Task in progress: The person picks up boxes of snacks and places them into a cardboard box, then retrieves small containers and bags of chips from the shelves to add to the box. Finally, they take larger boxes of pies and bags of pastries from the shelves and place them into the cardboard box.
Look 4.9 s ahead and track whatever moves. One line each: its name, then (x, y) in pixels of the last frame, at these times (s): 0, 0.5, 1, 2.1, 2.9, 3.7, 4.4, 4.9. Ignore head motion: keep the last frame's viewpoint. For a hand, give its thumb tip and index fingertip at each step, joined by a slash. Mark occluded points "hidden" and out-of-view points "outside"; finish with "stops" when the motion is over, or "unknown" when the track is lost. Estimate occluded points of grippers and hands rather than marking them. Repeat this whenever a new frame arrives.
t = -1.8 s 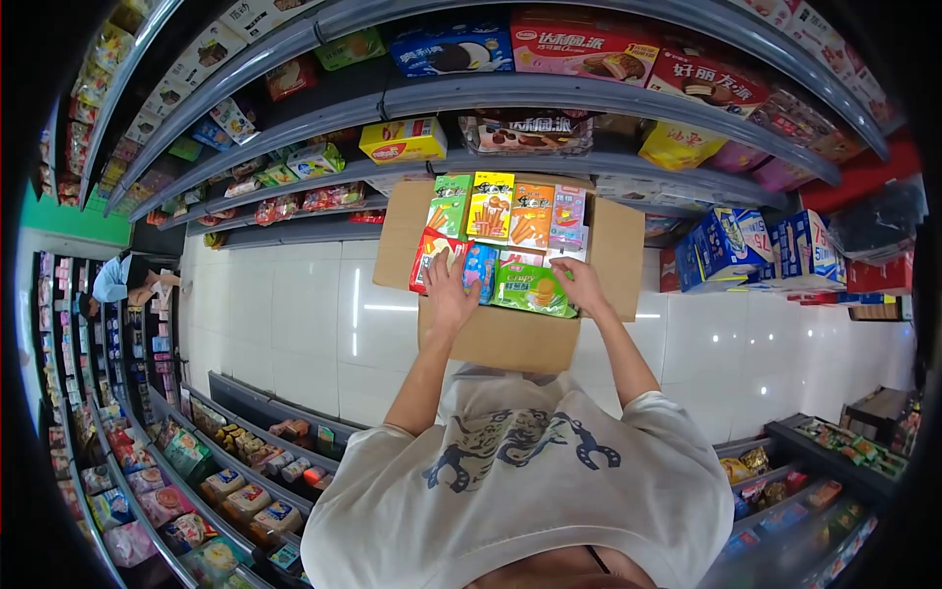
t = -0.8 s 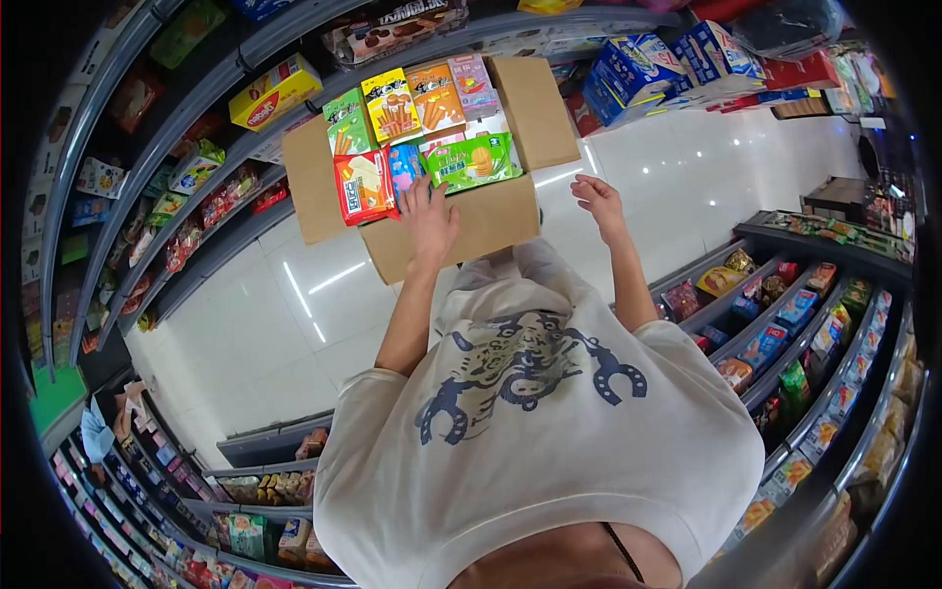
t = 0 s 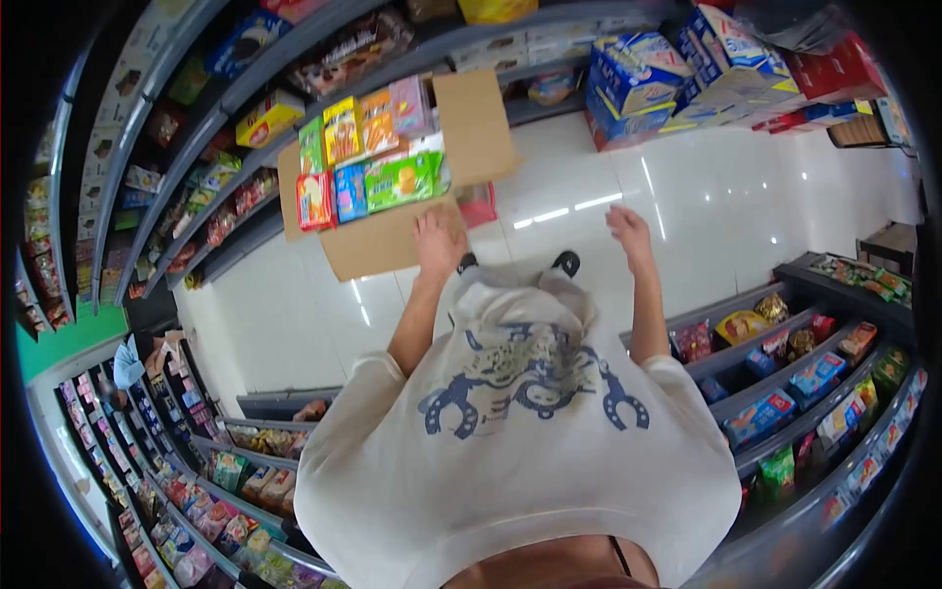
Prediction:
pink and red pie box: (302, 6) (302, 6) (302, 6) outside outside (361, 189) (324, 135) (317, 140)
red Orion choco pie box: outside outside outside outside outside (576, 110) (487, 81) (466, 84)
left hand: (458, 235)/(448, 212) (484, 130)/(476, 102) outside outside outside (363, 185)/(302, 192) (305, 142)/(310, 147) (297, 145)/(302, 158)
right hand: (613, 213)/(611, 208) (653, 161)/(649, 154) outside outside outside (603, 118)/(573, 73) (505, 77)/(497, 39) (487, 75)/(472, 42)

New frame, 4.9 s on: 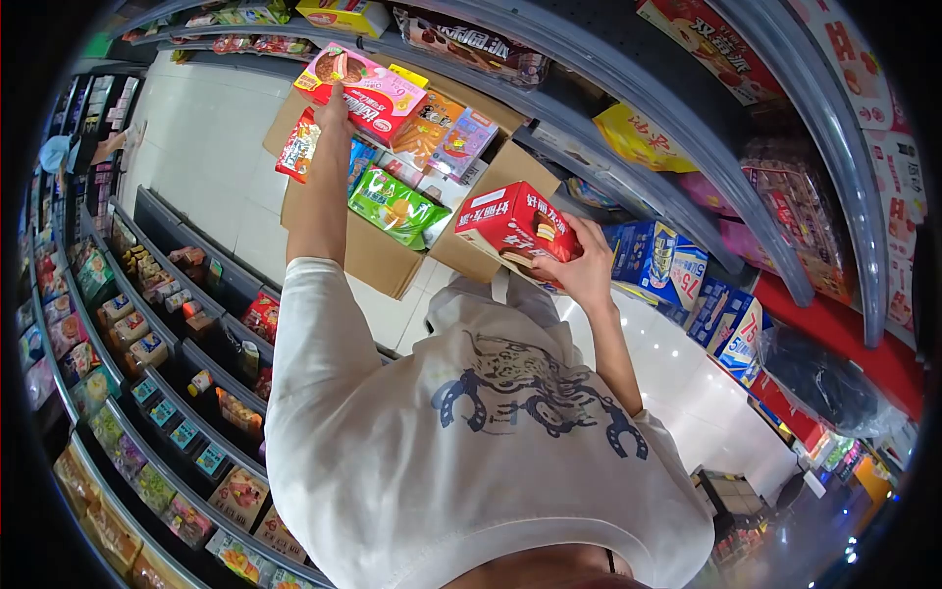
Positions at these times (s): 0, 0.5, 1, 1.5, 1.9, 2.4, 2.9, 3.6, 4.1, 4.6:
red Orion choco pie box: (520, 231) (519, 218) (474, 147) (469, 145) stops
left hand: (339, 81)/(334, 93) (347, 88)/(326, 100) (363, 141)/(341, 138) (370, 130)/(357, 112) (383, 130)/(370, 112) (388, 130)/(375, 112) (427, 160)/(417, 138) (706, 203)/(725, 182) (806, 245)/(842, 238) (806, 248)/(841, 243)
right hand: (540, 260)/(566, 215) (540, 238)/(562, 193) (469, 132)/(485, 114) (464, 128)/(477, 119) (454, 128)/(474, 107) (463, 124)/(483, 104) (608, 211)/(604, 202) (749, 281)/(753, 268) (835, 308)/(861, 314) (826, 283)/(856, 275)

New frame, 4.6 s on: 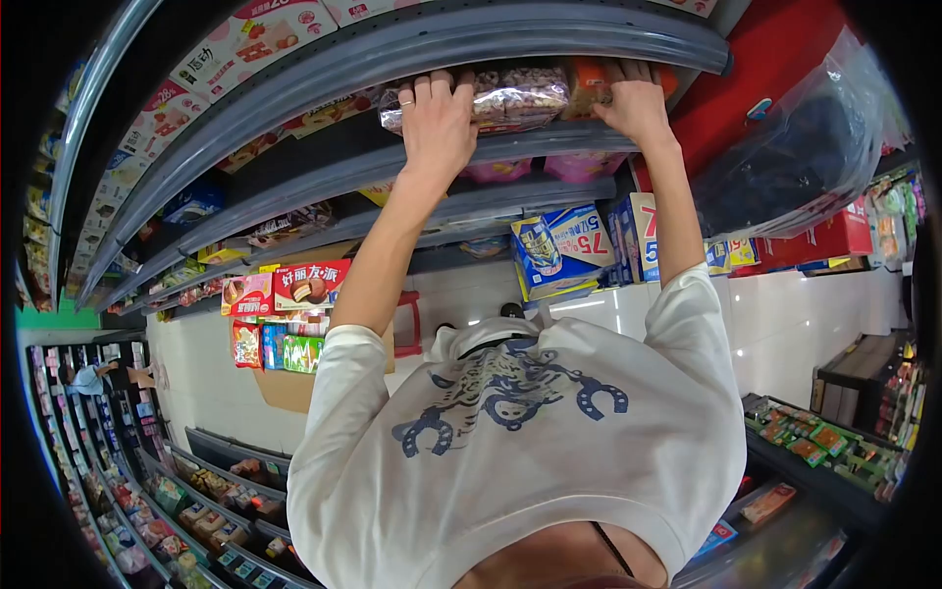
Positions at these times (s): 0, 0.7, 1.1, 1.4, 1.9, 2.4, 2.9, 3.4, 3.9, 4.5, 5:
clear purple pastry pack with red label: (478, 99) (478, 148) (412, 199) (326, 304) (283, 357) (293, 339) (290, 342) (276, 342) stops
orange sesame sachima pack: (618, 85) (607, 111) (567, 123) (430, 216) (323, 337) (323, 349) (322, 345) (286, 356) (284, 346) stops
left hand: (470, 122)/(470, 73) (458, 150)/(468, 120) (382, 205)/(373, 176) (316, 337)/(292, 325) (278, 369)/(274, 365) (283, 349)/(286, 346) (289, 352)/(286, 357) (278, 373)/(266, 370) (272, 363)/(271, 367) stops
right hand: (602, 99)/(606, 49) (614, 124)/(603, 87) (582, 142)/(583, 108) (432, 246)/(433, 192) (321, 355)/(304, 310) (321, 364)/(310, 322) (320, 356)/(310, 317) (268, 358)/(269, 334) (320, 364)/(317, 336) (321, 363)/(319, 339) (325, 373)/(326, 353)

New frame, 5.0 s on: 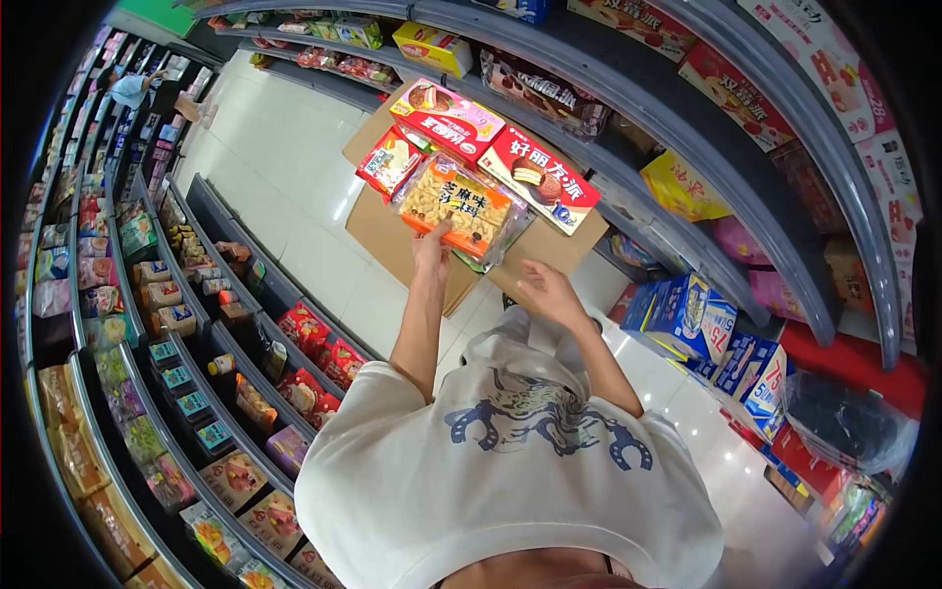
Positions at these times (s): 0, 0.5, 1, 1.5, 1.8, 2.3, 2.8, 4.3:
orange sesame sachima pack: (455, 206) (522, 251) (724, 355) (781, 393) (834, 351) (849, 308) (848, 300) (845, 288)
left hand: (447, 220)/(432, 212) (508, 273)/(489, 251) (706, 368)/(706, 319) (764, 398)/(808, 372) (826, 343)/(852, 334) (846, 309)/(862, 291) (852, 303)/(873, 282) (586, 323)/(587, 308)
right hand: (519, 285)/(525, 262) (601, 306)/(608, 278) (731, 398)/(740, 368) (774, 423)/(797, 393) (826, 383)/(850, 368) (845, 332)/(859, 330) (847, 320)/(863, 321) (656, 352)/(657, 341)

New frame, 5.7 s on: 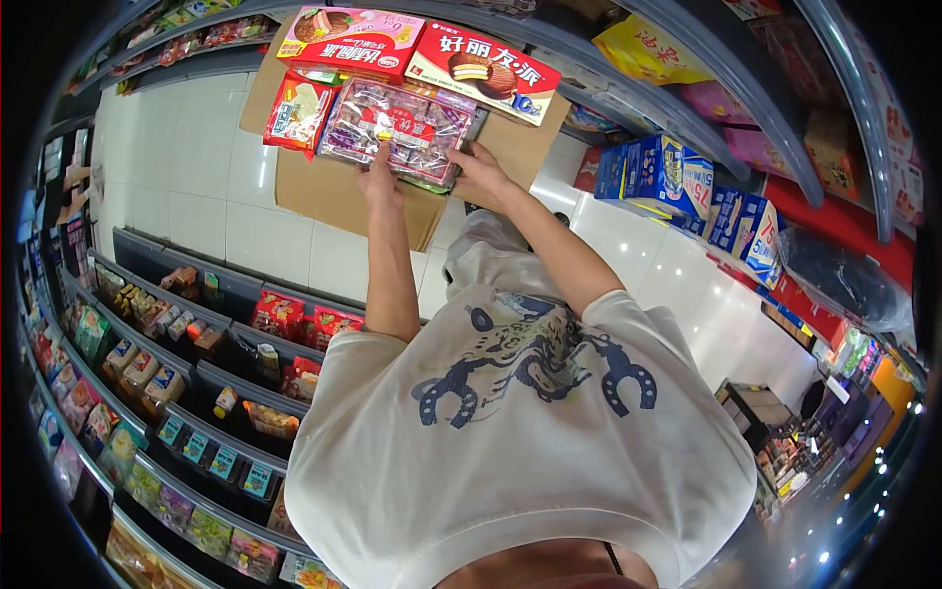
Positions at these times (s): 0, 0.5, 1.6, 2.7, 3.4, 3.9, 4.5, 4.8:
clear purple pastry pack with red label: (397, 131) (393, 134) (693, 179) (876, 263) (871, 212) (859, 181) (851, 171) (852, 176)
left hand: (386, 144)/(372, 148) (382, 147)/(369, 146) (552, 161)/(508, 116) (802, 218)/(826, 221) (831, 154)/(858, 155) (837, 139)/(841, 108) (831, 118)/(851, 98) (835, 118)/(854, 105)
right hand: (445, 149)/(451, 147) (435, 150)/(453, 145) (570, 197)/(572, 167) (795, 195)/(784, 155) (803, 166)/(803, 147) (809, 149)/(797, 131) (810, 145)/(803, 138) (814, 149)/(810, 149)

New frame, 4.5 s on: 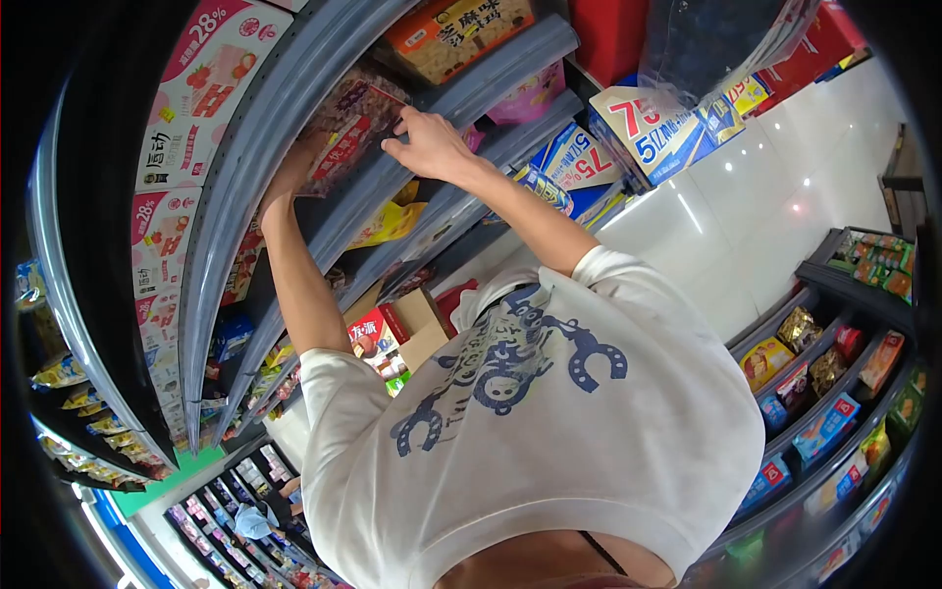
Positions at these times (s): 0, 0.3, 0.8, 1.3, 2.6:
clear purple pastry pack with red label: (347, 130) (354, 124) (354, 123) (347, 127) (315, 259)
left hand: (324, 133)/(283, 106) (326, 121)/(287, 98) (315, 146)/(269, 117) (316, 155)/(292, 137) (521, 454)/(503, 450)
right hand: (387, 144)/(404, 124) (388, 140)/(409, 121) (402, 143)/(415, 117) (422, 186)/(412, 157) (511, 437)/(499, 423)

